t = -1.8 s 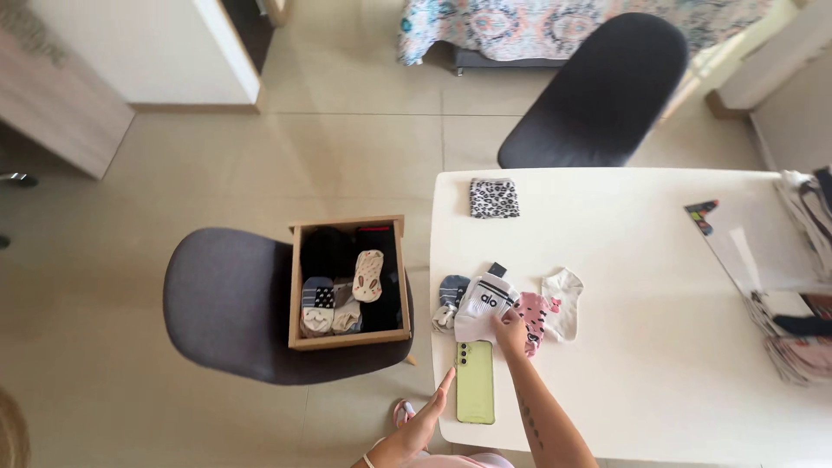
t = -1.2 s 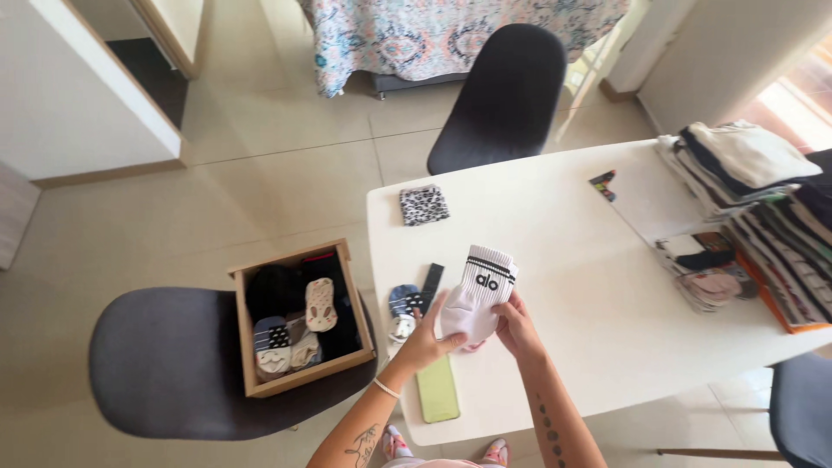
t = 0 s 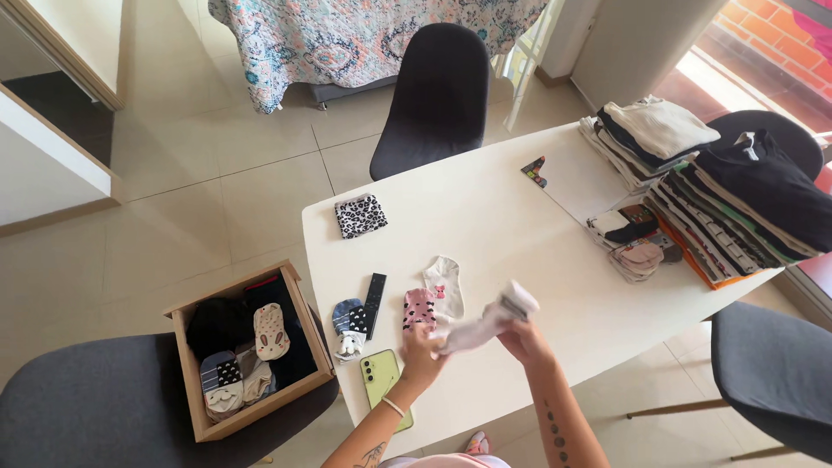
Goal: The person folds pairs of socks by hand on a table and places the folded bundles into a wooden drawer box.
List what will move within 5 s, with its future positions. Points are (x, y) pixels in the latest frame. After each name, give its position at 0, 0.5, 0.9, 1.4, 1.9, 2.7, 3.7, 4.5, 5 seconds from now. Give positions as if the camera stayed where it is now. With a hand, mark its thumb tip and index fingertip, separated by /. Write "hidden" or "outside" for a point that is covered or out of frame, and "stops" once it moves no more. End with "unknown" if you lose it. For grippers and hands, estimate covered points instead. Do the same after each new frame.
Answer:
white alo socks with black stripes: (481, 325) (473, 372) (504, 355) (552, 354) (565, 355) (555, 335) (557, 344) (703, 298) (705, 291)
left hand: (449, 352)/(454, 342) (443, 341)/(456, 319) (498, 340)/(492, 313) (562, 368)/(551, 309) (570, 377)/(557, 332) (556, 361)/(550, 355) (568, 331)/(559, 325) (689, 277)/(696, 285) (672, 266)/(685, 275)
right hand: (498, 320)/(492, 308) (497, 390)/(491, 390) (517, 361)/(512, 358) (561, 333)/(548, 323) (576, 325)/(567, 329) (574, 309)/(564, 307) (579, 344)/(568, 354) (730, 297)/(709, 299) (737, 284)/(721, 293)

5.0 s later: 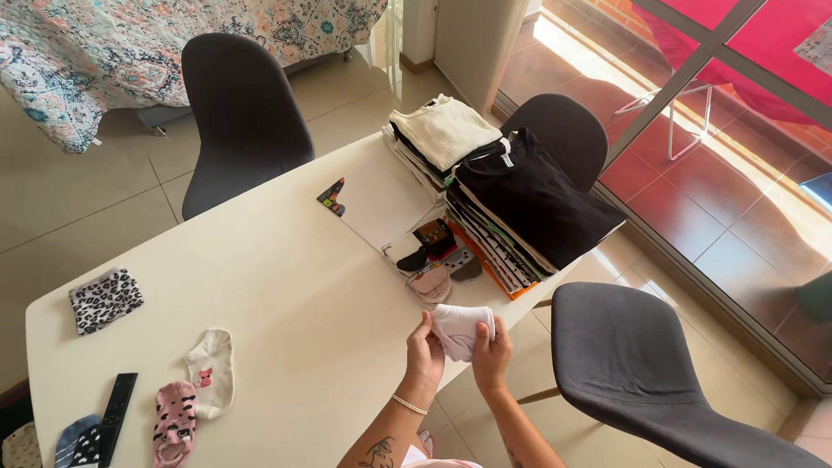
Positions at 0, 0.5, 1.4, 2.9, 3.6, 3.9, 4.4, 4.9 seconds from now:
white alo socks with black stripes: (462, 330) (461, 312) (484, 297) (462, 280) (463, 279) (463, 279) (463, 279) hidden
folded gray socks with animal face: (462, 264) (462, 264) (462, 264) (462, 264) (471, 328) (435, 352) (393, 364) (393, 364)
left hand: (426, 309)/(441, 316) (465, 309)/(451, 296) (468, 310)/(467, 289) (442, 327)/(417, 310) (437, 353)/(414, 338) (423, 381)/(399, 369) outside outside
right hand: (483, 322)/(480, 328) (481, 304)/(477, 319) (488, 294)/(499, 284) (468, 285)/(478, 265) (471, 345)/(466, 329) (452, 371)/(436, 355) (371, 404)/(356, 387) outside

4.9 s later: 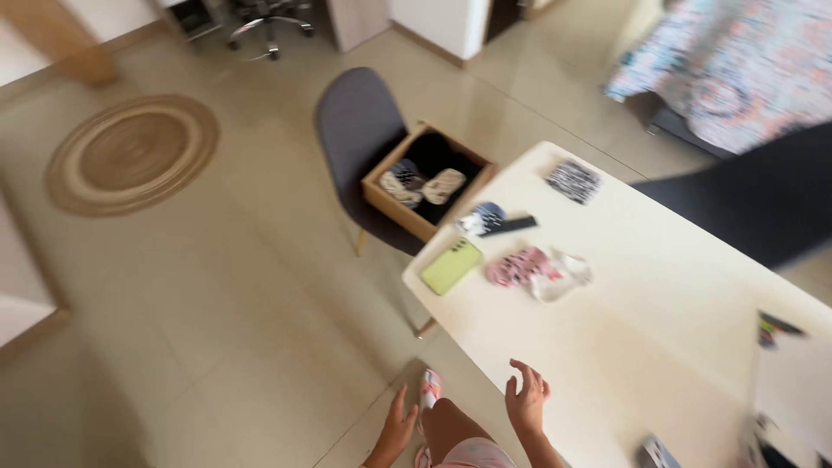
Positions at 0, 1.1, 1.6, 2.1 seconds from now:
left hand: (419, 401)/(406, 380) (362, 267)/(361, 258) (329, 233)/(333, 228) (360, 213)/(366, 208)
right hand: (515, 380)/(508, 362) (388, 262)/(375, 252) unknown

